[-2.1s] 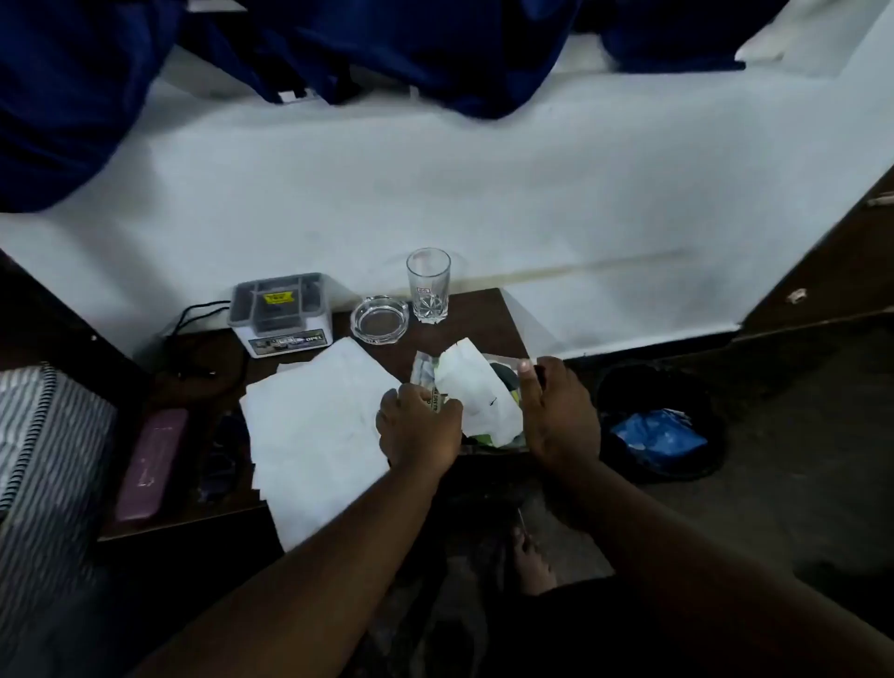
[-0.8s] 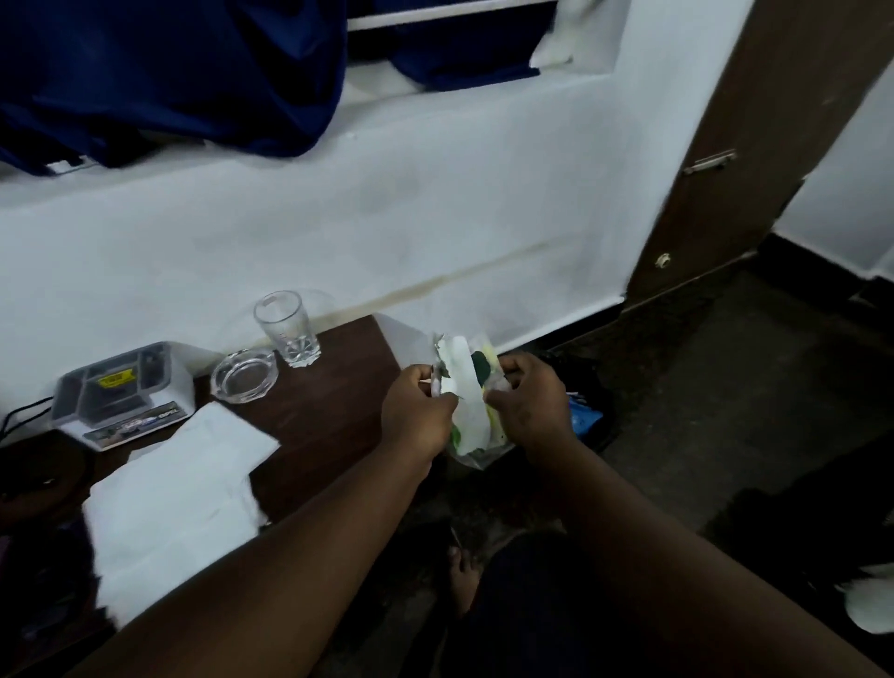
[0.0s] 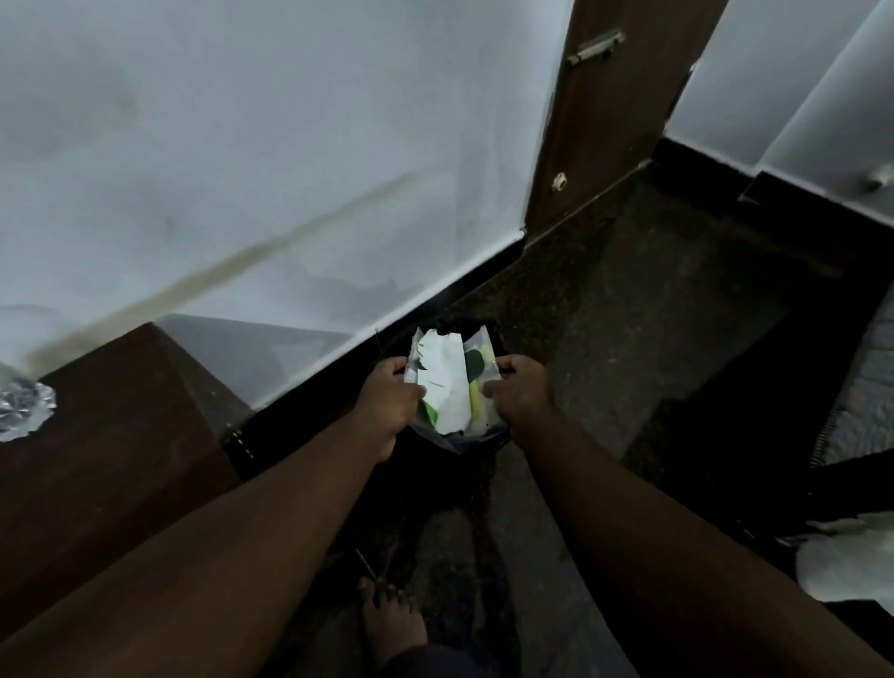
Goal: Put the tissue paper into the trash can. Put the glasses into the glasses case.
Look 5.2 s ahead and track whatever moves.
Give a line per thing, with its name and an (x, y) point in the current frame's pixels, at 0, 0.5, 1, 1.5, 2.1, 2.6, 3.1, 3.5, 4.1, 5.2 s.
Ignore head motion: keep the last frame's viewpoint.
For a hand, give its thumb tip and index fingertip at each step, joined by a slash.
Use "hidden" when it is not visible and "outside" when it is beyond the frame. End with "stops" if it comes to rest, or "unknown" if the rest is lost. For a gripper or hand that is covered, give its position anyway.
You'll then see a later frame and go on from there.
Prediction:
white tissue with plastic wrapper: (454, 386) (441, 387) (430, 395) stops
left hand: (423, 392)/(408, 364) (407, 397)/(401, 366) (373, 388)/(345, 343) (54, 410)/outside unknown
right hand: (483, 391)/(491, 373) (491, 398)/(500, 380) (428, 376)/(446, 351) (87, 383)/(177, 288) unknown

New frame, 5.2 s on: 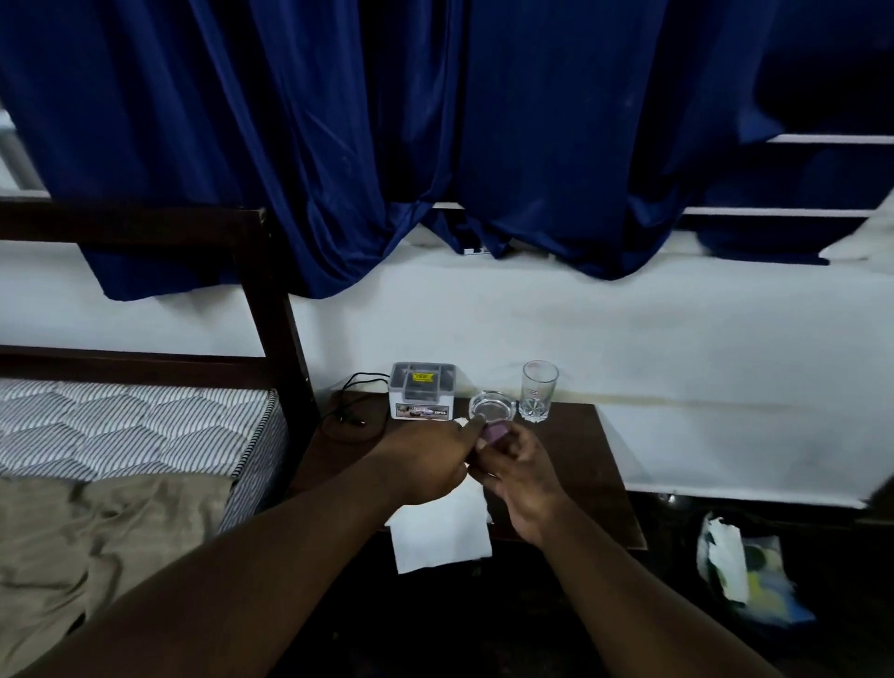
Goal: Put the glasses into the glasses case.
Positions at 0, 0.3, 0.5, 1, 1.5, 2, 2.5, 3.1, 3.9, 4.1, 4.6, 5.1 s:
purple glasses case: (489, 438) (515, 443) (504, 448) (437, 442) (302, 464) (301, 448) (291, 440) (294, 441) (329, 443) (380, 452) (427, 436) (452, 430)
blue-framed glasses: (347, 485) (347, 485) (347, 485) (347, 485) (347, 485) (347, 485) (341, 481) (331, 481) (361, 434) (376, 437) (413, 454) (446, 456)
left hand: (460, 457)/(481, 414) (485, 455)/(507, 415) (488, 442)/(496, 420) (381, 431)/(408, 438) (248, 463)/(267, 464) (247, 455)/(266, 457) (237, 451)/(259, 452) (240, 450)/(261, 451) (282, 439)/(302, 441) (332, 436)/(352, 438) (377, 419)/(400, 421) (400, 408)/(422, 412)
right hand: (472, 446)/(480, 438) (497, 454)/(501, 438) (514, 456)/(517, 432) (461, 466)/(466, 428) (417, 466)/(412, 465) (341, 469)/(363, 463) (373, 466)/(351, 464) (367, 481)/(350, 466) (396, 452)/(391, 432) (415, 450)/(412, 431) (451, 463)/(450, 443) (493, 444)/(474, 434)

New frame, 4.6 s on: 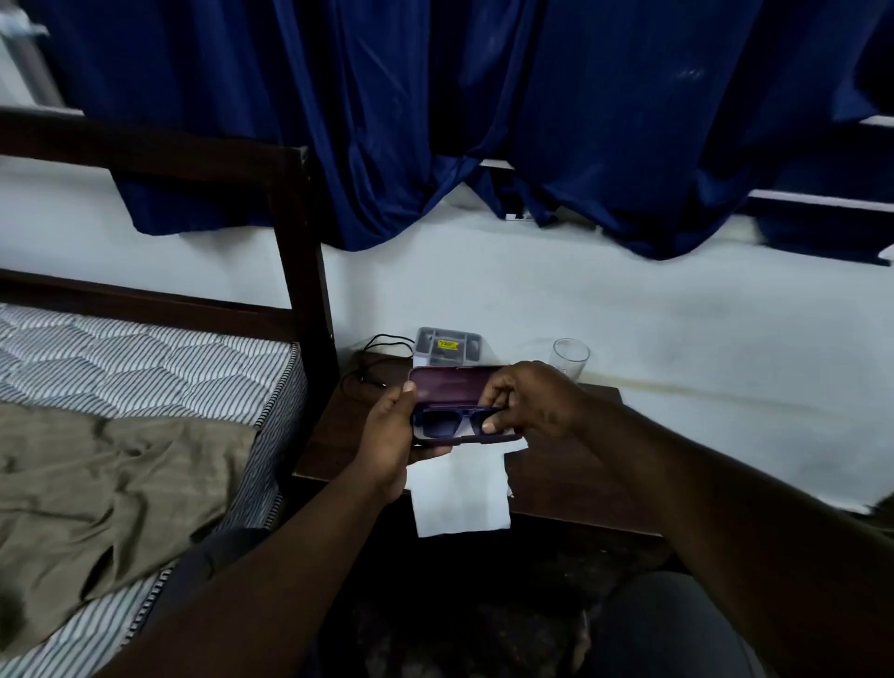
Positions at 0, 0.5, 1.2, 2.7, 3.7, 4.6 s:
purple glasses case: (461, 405) (493, 403) (534, 387) (534, 380) (491, 371) (337, 424)
blue-framed glasses: (458, 424) (490, 423) (527, 406) hidden hidden hidden
left hand: (414, 383)/(434, 387) (440, 374)/(462, 381) (466, 355)/(494, 362) (516, 369)/(496, 352) (462, 369)/(459, 363) (321, 454)/(316, 452)
right hand: (487, 435)/(487, 415) (535, 420)/(516, 409) (613, 337)/(618, 363) (552, 370)/(555, 355) (514, 359)/(527, 342) (350, 403)/(360, 394)

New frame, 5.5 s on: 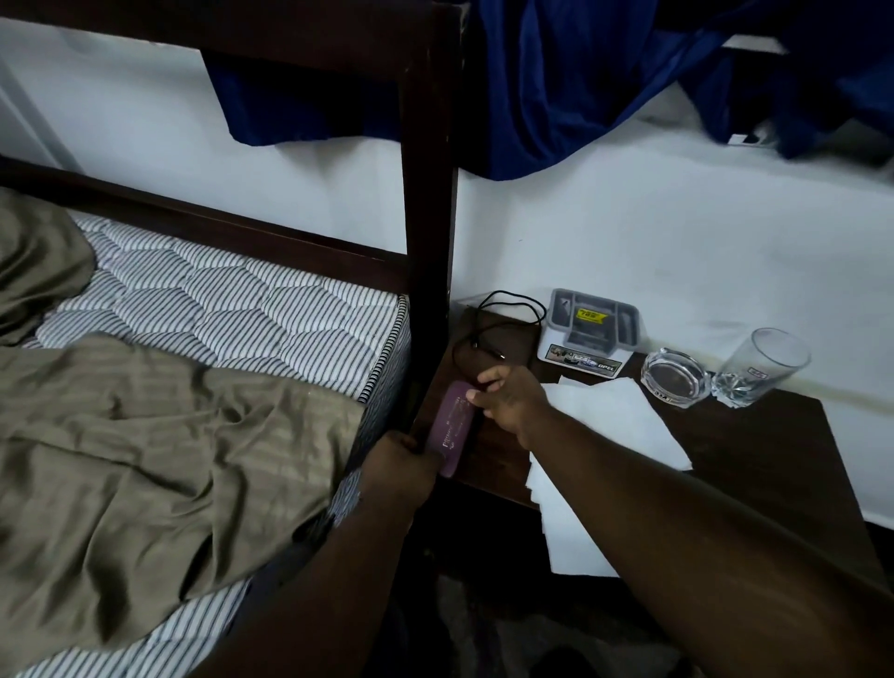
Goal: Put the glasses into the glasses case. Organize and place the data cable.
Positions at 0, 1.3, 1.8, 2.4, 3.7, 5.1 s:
black data cable: (503, 328) (499, 317) (506, 297) (644, 231) hidden hidden
left hand: (447, 448)/(425, 456) (476, 344)/(474, 335) (496, 299)/(493, 282) (626, 186)/(648, 178) unknown
right hand: (463, 398)/(476, 386) (473, 334)/(479, 321) (494, 288)/(503, 273) (634, 212)/(652, 189) unknown

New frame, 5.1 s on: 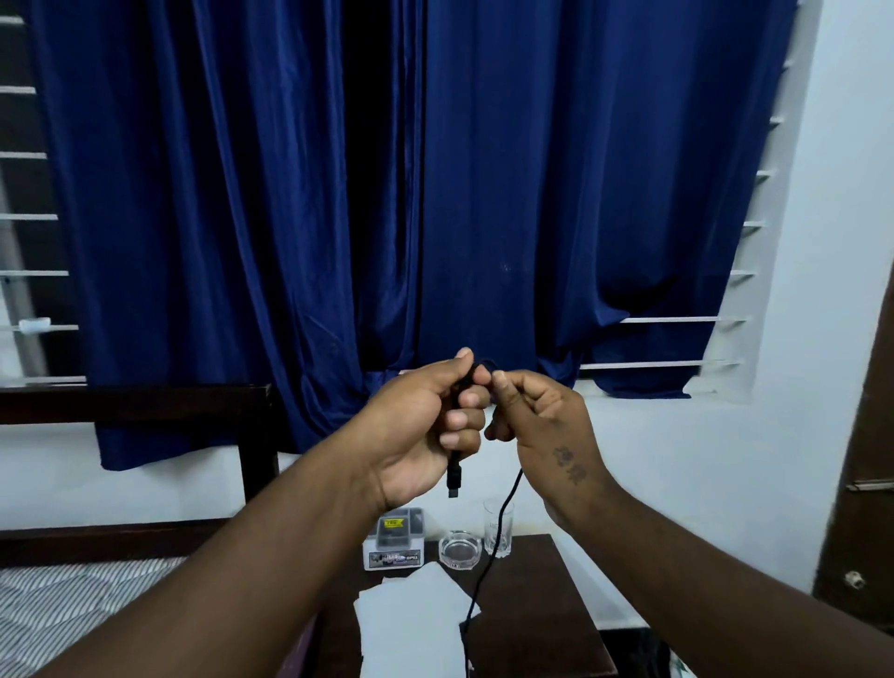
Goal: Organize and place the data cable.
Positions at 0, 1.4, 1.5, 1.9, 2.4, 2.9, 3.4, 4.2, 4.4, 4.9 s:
black data cable: (482, 440) (459, 435) (456, 437) (454, 435) (415, 432) (442, 443) (455, 430) (438, 448) (440, 448) (459, 466)
left hand: (474, 355)/(485, 380) (462, 417)/(475, 423) (467, 418)/(484, 427) (465, 386)/(466, 413) (423, 391)/(432, 411) (452, 405)/(472, 435) (457, 374)/(464, 405) (451, 409)/(460, 432) (457, 413)/(472, 433) (475, 414)/(483, 452)
right hand: (495, 370)/(477, 385) (475, 405)/(494, 406) (477, 398)/(497, 399) (483, 402)/(474, 403) (451, 466)/(441, 475) (476, 392)/(479, 400) (491, 417)/(478, 420) (454, 439)/(460, 455) (458, 418)/(470, 433) (492, 386)/(505, 395)

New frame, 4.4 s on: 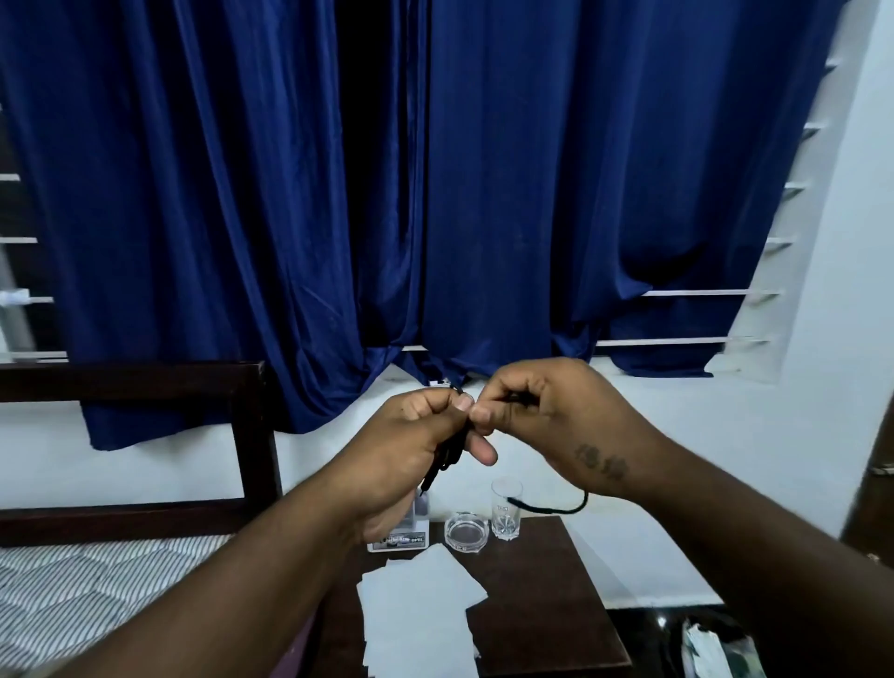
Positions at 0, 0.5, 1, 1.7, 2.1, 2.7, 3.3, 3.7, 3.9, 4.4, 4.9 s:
black data cable: (448, 442) (471, 465) (431, 436) (448, 475) (465, 479) (459, 478) (465, 490) (468, 480) (464, 482) (454, 465) (430, 472)
left hand: (468, 400)/(485, 424) (491, 404)/(501, 451) (428, 371)/(427, 417) (465, 422)/(461, 467) (477, 430)/(457, 471) (466, 416)/(457, 464) (478, 424)/(461, 476) (470, 410)/(485, 470) (461, 405)/(463, 462) (446, 393)/(455, 445) (417, 406)/(422, 453)
right hand: (470, 408)/(484, 425) (509, 369)/(525, 380) (469, 477)/(446, 478) (485, 478)/(453, 464) (506, 414)/(493, 404) (486, 430)/(476, 430) (479, 483)/(483, 439) (480, 494)/(470, 438) (456, 490)/(453, 446) (487, 447)/(481, 429) (445, 484)/(454, 471)

